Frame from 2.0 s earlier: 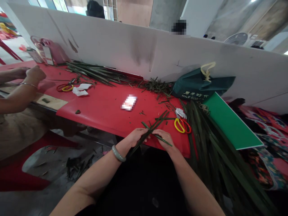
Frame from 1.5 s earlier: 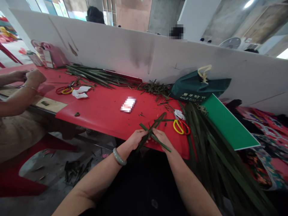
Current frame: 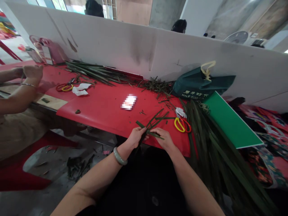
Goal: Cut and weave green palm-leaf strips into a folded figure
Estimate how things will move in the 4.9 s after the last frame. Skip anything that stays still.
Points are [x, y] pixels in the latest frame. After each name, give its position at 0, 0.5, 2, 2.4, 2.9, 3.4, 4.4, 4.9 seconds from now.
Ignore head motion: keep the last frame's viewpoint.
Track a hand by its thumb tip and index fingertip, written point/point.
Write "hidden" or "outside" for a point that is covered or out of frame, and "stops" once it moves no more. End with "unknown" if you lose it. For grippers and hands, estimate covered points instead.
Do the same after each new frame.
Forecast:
left hand: [147, 128]/[148, 131] [149, 130]/[150, 132] [150, 129]/[151, 131] [149, 130]/[151, 133] [150, 133]/[151, 134] [150, 130]/[151, 134] stops

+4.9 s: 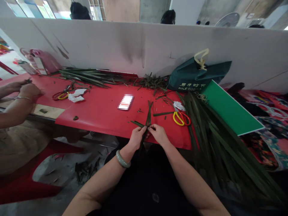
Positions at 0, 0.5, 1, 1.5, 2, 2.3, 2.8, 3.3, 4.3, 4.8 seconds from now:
left hand: [147, 127]/[148, 129] [147, 127]/[147, 128] [148, 127]/[149, 128] [148, 128]/[148, 128] [148, 131]/[148, 132] [148, 129]/[149, 131] [149, 130]/[149, 134] [152, 134]/[151, 137] [149, 129]/[150, 135] [150, 129]/[152, 132]
right hand: [148, 128]/[148, 129] [150, 126]/[149, 126] [149, 127]/[148, 129] [150, 127]/[149, 129] [150, 127]/[150, 128] [150, 128]/[149, 129] [145, 128]/[144, 123] [143, 128]/[143, 130] [155, 120]/[155, 126] [150, 126]/[150, 128]

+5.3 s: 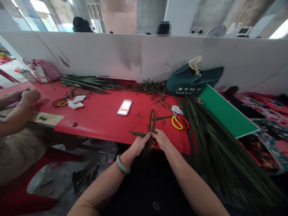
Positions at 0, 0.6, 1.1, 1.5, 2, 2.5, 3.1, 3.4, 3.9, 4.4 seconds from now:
woven green palm-leaf figure: [150, 133] [148, 131] [144, 131] [142, 129] [143, 129] [138, 124] stops
left hand: [150, 133]/[153, 138] [148, 129]/[150, 134] [147, 132]/[147, 135] [145, 131]/[142, 126] [145, 133]/[145, 125] [139, 120]/[139, 121] [141, 124]/[142, 124] stops
right hand: [149, 132]/[150, 135] [153, 128]/[152, 130] [147, 130]/[147, 132] [146, 128]/[146, 130] [145, 129]/[146, 131] [144, 120]/[142, 123] [144, 114]/[144, 115] [145, 114]/[144, 115] [149, 117]/[147, 120] [143, 123]/[141, 123]

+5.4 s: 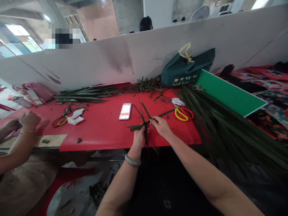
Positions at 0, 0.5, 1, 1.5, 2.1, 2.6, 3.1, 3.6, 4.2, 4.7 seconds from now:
left hand: [146, 125]/[146, 124] [145, 125]/[146, 126] [145, 126]/[146, 126] [147, 126]/[149, 124] [148, 127]/[150, 128] [149, 127]/[151, 127] [148, 126]/[150, 128] [148, 126]/[150, 128] [147, 126]/[149, 124] [147, 125]/[148, 124]
right hand: [151, 120]/[149, 121] [152, 134]/[153, 137] [151, 131]/[151, 135] [149, 124]/[150, 125] [144, 120]/[145, 119] [144, 109]/[145, 110] [146, 107]/[147, 107] [146, 122]/[145, 121] stops

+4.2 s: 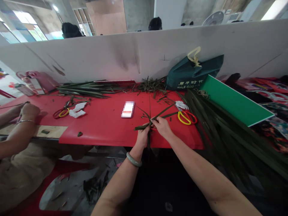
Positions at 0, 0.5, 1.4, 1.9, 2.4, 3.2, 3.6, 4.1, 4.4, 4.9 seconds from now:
right hand: [151, 120]/[150, 120] [151, 121]/[150, 122] [151, 121]/[151, 123] [153, 120]/[152, 121] [154, 120]/[155, 123] [153, 123]/[153, 125] stops

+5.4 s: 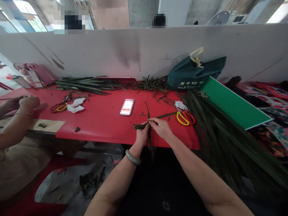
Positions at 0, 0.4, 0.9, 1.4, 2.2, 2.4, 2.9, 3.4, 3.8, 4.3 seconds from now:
left hand: [149, 124]/[151, 122] [150, 124]/[151, 123] [150, 124]/[151, 123] [150, 125]/[152, 124] [150, 124]/[151, 125] [150, 124]/[151, 127] [147, 124]/[149, 124] [143, 122]/[145, 125] [144, 124]/[143, 124] [145, 124]/[144, 123]
right hand: [150, 122]/[148, 121] [147, 117]/[149, 114] [146, 117]/[149, 117] [145, 118]/[146, 119] [145, 118]/[145, 115] [145, 118]/[142, 117] [151, 122]/[148, 122] [153, 127]/[150, 129] [149, 125]/[147, 123] [149, 124]/[147, 125]

